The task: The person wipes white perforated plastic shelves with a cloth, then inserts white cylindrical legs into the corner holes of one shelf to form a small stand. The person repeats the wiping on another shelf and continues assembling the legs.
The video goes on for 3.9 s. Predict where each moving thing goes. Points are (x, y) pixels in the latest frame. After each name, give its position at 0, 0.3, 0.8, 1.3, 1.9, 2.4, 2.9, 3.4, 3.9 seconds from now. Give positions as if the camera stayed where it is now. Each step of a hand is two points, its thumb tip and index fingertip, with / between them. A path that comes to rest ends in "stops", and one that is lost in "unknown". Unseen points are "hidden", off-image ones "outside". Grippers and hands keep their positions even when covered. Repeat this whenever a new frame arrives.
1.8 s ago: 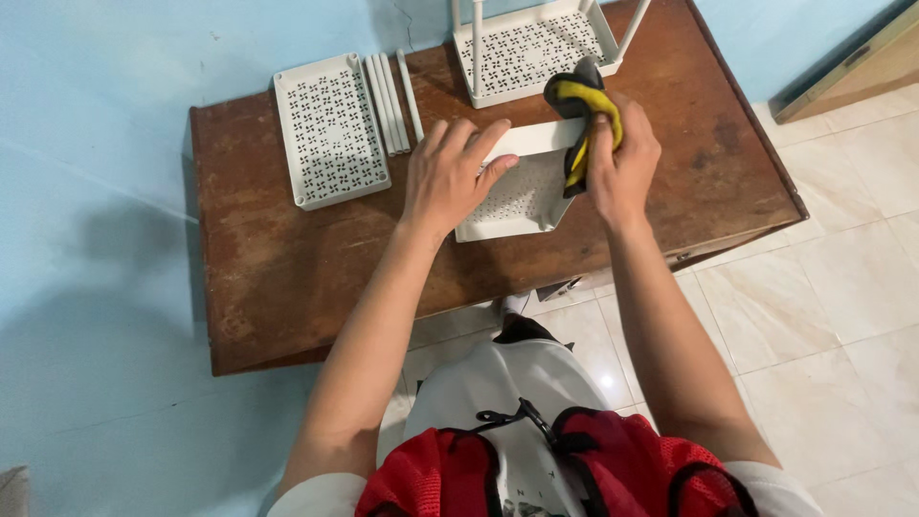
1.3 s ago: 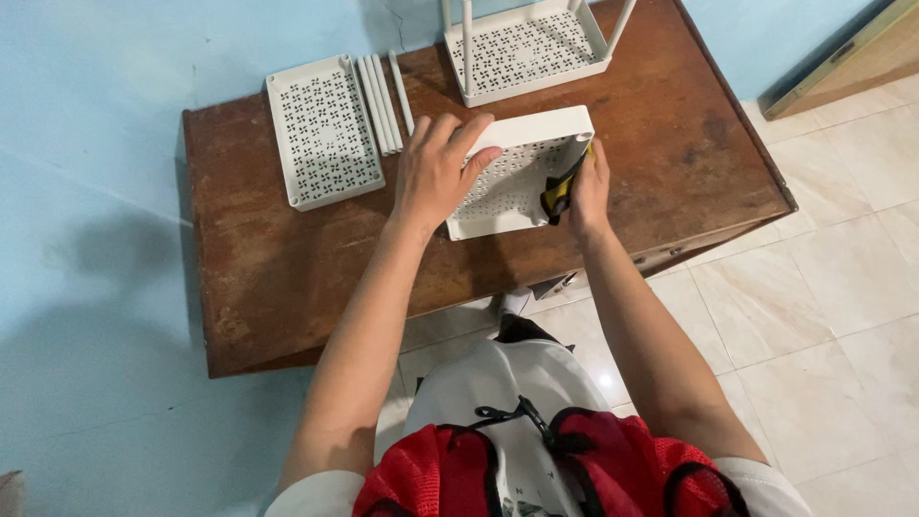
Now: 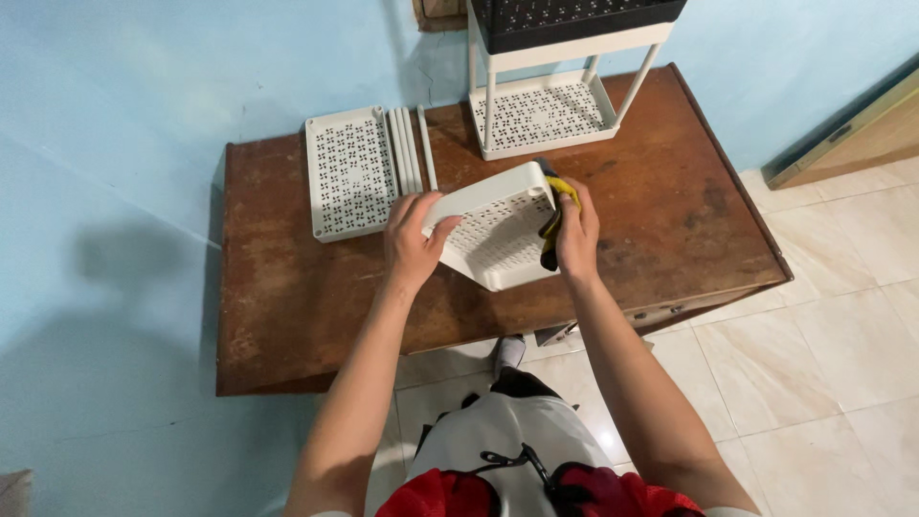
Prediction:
white perforated plastic shelf: (495, 227) (466, 237) (505, 260) (476, 264) (478, 263) (465, 254) stops
yellow and grey cloth: (556, 210) (542, 221) (461, 243) (508, 276) (500, 216) (499, 178) stops
white cylindrical leg: (427, 148) (427, 148) (427, 148) (427, 148) (427, 148) (427, 148) (418, 140) (389, 157) (399, 188)
left hand: (460, 219)/(438, 199) (397, 230)/(387, 222) (408, 275)/(411, 277) (396, 286)/(405, 292) (404, 279)/(398, 284) (402, 192)/(401, 186) (393, 165)/(395, 163) (383, 157)/(384, 144) (389, 182)/(388, 161)
right hand: (568, 197)/(556, 185) (551, 213)/(549, 201) (470, 272)/(456, 252) (518, 284)/(507, 269) (518, 193)/(509, 180) (447, 166)/(443, 146) (424, 180)/(429, 158) (416, 218)/(412, 198) (401, 225)/(399, 211)

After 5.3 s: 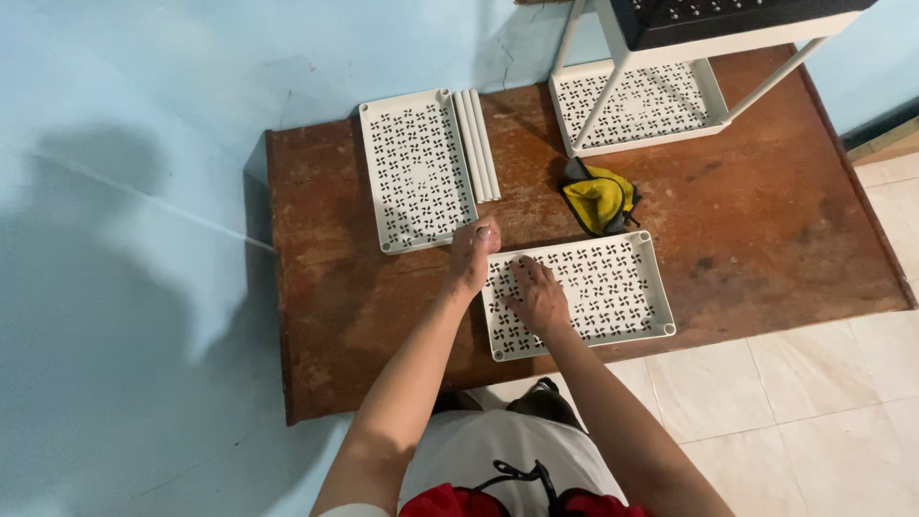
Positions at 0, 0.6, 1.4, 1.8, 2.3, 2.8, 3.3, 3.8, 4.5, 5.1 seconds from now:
white perforated plastic shelf: (577, 296) (574, 292) (539, 297) (494, 302) (495, 290) stops
white cylindrical leg: (484, 241) (486, 222) (436, 240) (379, 256) (384, 247) stops
white cylindrical leg: (485, 145) (485, 145) (485, 145) (485, 145) (485, 145) (485, 145) (487, 136) (493, 152) (467, 289) (545, 259)
left hand: (486, 230)/(490, 246) (503, 212)/(502, 222) (458, 217)/(441, 246) (399, 233)/(388, 261) (371, 275)/(353, 262) (465, 218)/(464, 211) (472, 180)/(474, 175) (488, 182)/(478, 166) (401, 253)/(420, 284) (550, 261)/(573, 254)
right hand: (505, 302)/(515, 263) (500, 294)/(513, 249) (466, 308)/(469, 262) (416, 315)/(420, 272) (462, 275)/(463, 256) (504, 214)/(502, 194) (497, 189)/(500, 162) (524, 212)/(517, 213) (520, 319)/(519, 321) (557, 280)/(559, 263)

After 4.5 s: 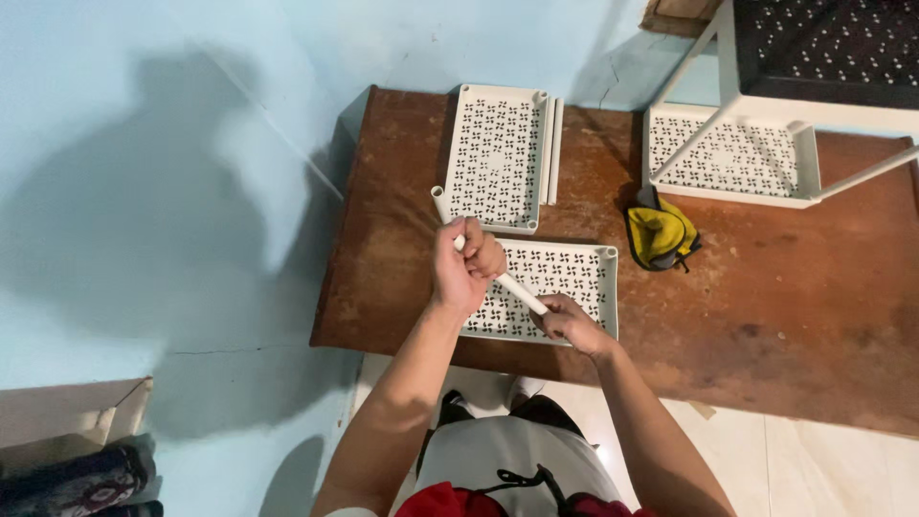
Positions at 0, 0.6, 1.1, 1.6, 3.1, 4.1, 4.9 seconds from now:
white cylindrical leg: (504, 279) (605, 274) (683, 222) (665, 222) (654, 220) (664, 217) (649, 225)
left hand: (458, 219)/(465, 253) (596, 264)/(620, 266) (689, 214)/(702, 215) (672, 208)/(685, 219) (668, 205)/(670, 217) (569, 248)/(568, 233) (593, 229)/(592, 210)
right hand: (544, 325)/(543, 327) (593, 294)/(600, 279) (646, 246)/(644, 228) (631, 247)/(632, 232) (620, 246)/(621, 233) (651, 196)/(648, 208) (635, 209)/(634, 222)

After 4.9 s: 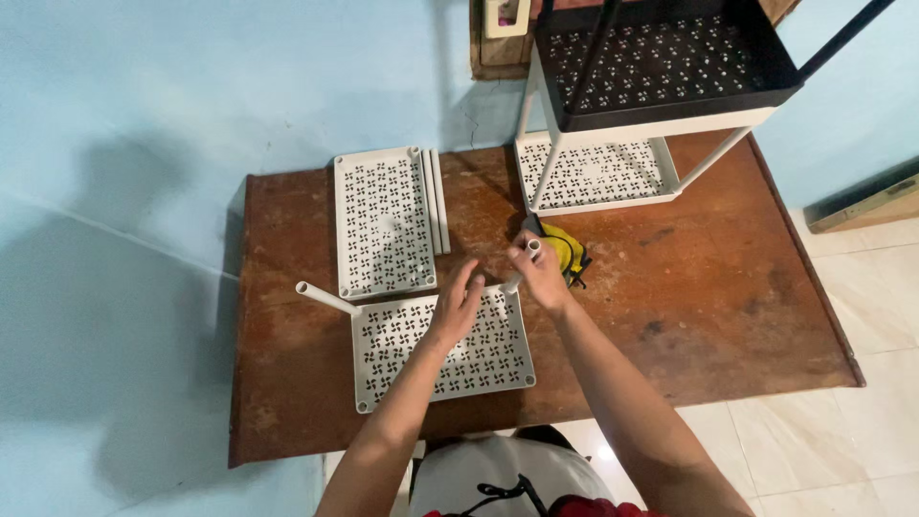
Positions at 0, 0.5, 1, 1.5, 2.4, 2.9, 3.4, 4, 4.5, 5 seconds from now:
white cylindrical leg: (523, 269) (528, 267) (524, 264) (501, 270) stops
white cylindrical leg: (441, 201) (441, 201) (441, 201) (441, 201) (428, 208) (395, 324) (338, 387) (319, 413) (331, 400) (335, 393)
left hand: (482, 278)/(480, 258) (538, 244)/(535, 264) (525, 242)/(535, 254) (411, 263)/(415, 259) (403, 242)/(400, 225) (344, 294)/(371, 304) (305, 373)/(328, 381) (296, 404)/(315, 413) (308, 402)/(318, 415) (320, 379)/(327, 399)
right hand: (513, 252)/(518, 262) (508, 300)/(504, 282) (513, 292)/(513, 279) (450, 293)/(446, 277) (426, 266)/(430, 242) (425, 363)/(419, 345) (357, 403)/(352, 384) (339, 421)/(341, 412) (349, 407)/(356, 397) (350, 408)/(352, 397)

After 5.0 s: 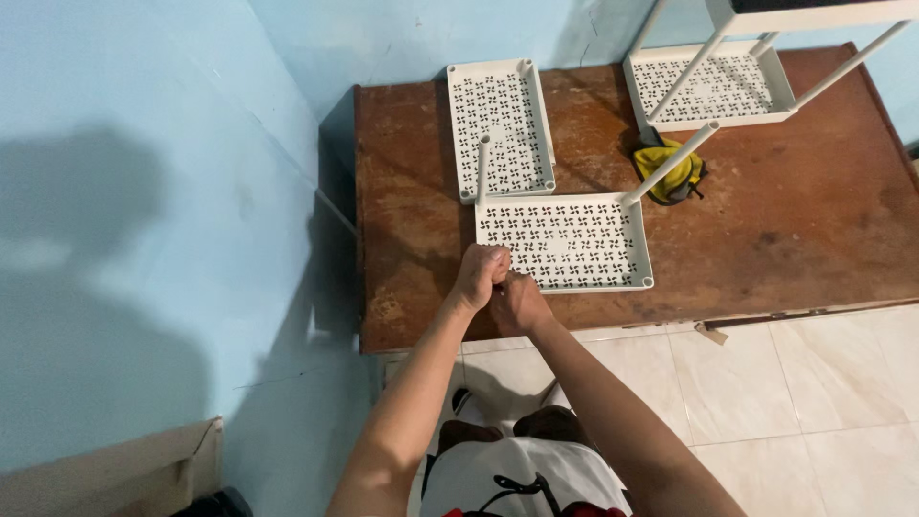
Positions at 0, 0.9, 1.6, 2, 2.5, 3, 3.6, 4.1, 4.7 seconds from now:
white cylindrical leg: (546, 116) (546, 116) (546, 116) (546, 116) (546, 116) (542, 118) (530, 121) (607, 214) (695, 236)
left hand: (497, 251)/(491, 277) (505, 261)/(502, 275) (506, 266)/(500, 278) (527, 309)/(520, 305) (561, 190)/(558, 187) (531, 162)/(529, 162) (544, 155)/(535, 143) (580, 150)/(589, 182) (656, 282)/(656, 269)
right hand: (492, 298)/(494, 290) (532, 298)/(528, 281) (551, 295)/(542, 287) (568, 274)/(558, 259) (586, 190)/(581, 175) (552, 161)/(553, 141) (558, 166)/(551, 159) (643, 235)/(642, 253) (742, 216)/(742, 210)

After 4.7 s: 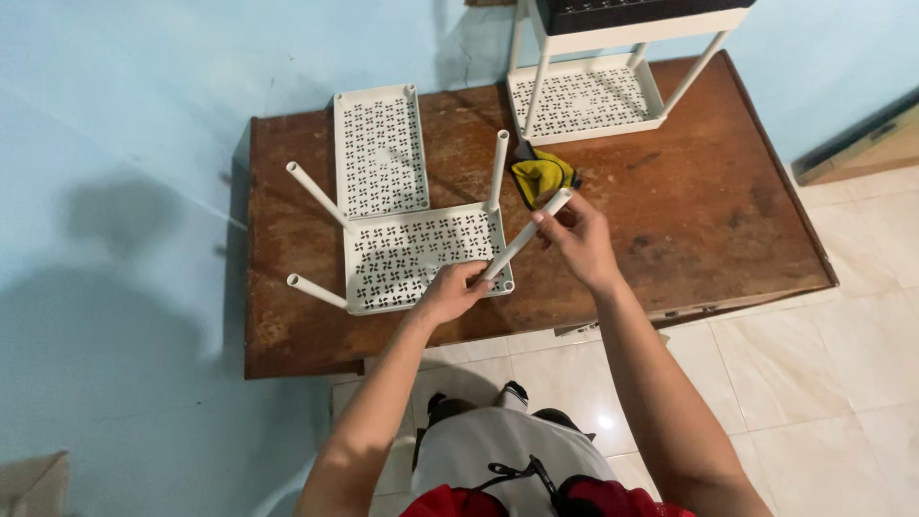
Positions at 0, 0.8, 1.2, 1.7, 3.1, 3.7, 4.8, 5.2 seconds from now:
white perforated plastic shelf: (427, 258) (427, 258) (427, 258) (427, 258) (338, 265) (342, 270) (292, 222) (288, 223)
white cylindrical leg: (498, 171) (498, 171) (498, 171) (498, 171) (498, 171) (416, 229) (320, 236) (352, 247)
white cylindrical leg: (523, 238) (514, 269) (514, 270) (525, 264) (408, 292) (365, 328) (205, 268) (203, 257)
left hand: (492, 286)/(495, 272) (516, 282)/(517, 275) (508, 283)/(517, 267) (552, 242)/(551, 256) (414, 271)/(401, 292) (374, 309)/(380, 321) (200, 248)/(220, 269) (207, 235)/(214, 262)
right hand: (536, 218)/(539, 211) (512, 270)/(523, 263) (514, 269)/(520, 262) (499, 262)/(504, 248) (384, 313)/(384, 303) (418, 272)/(424, 259) (320, 259)/(329, 254) (335, 248)/(340, 265)

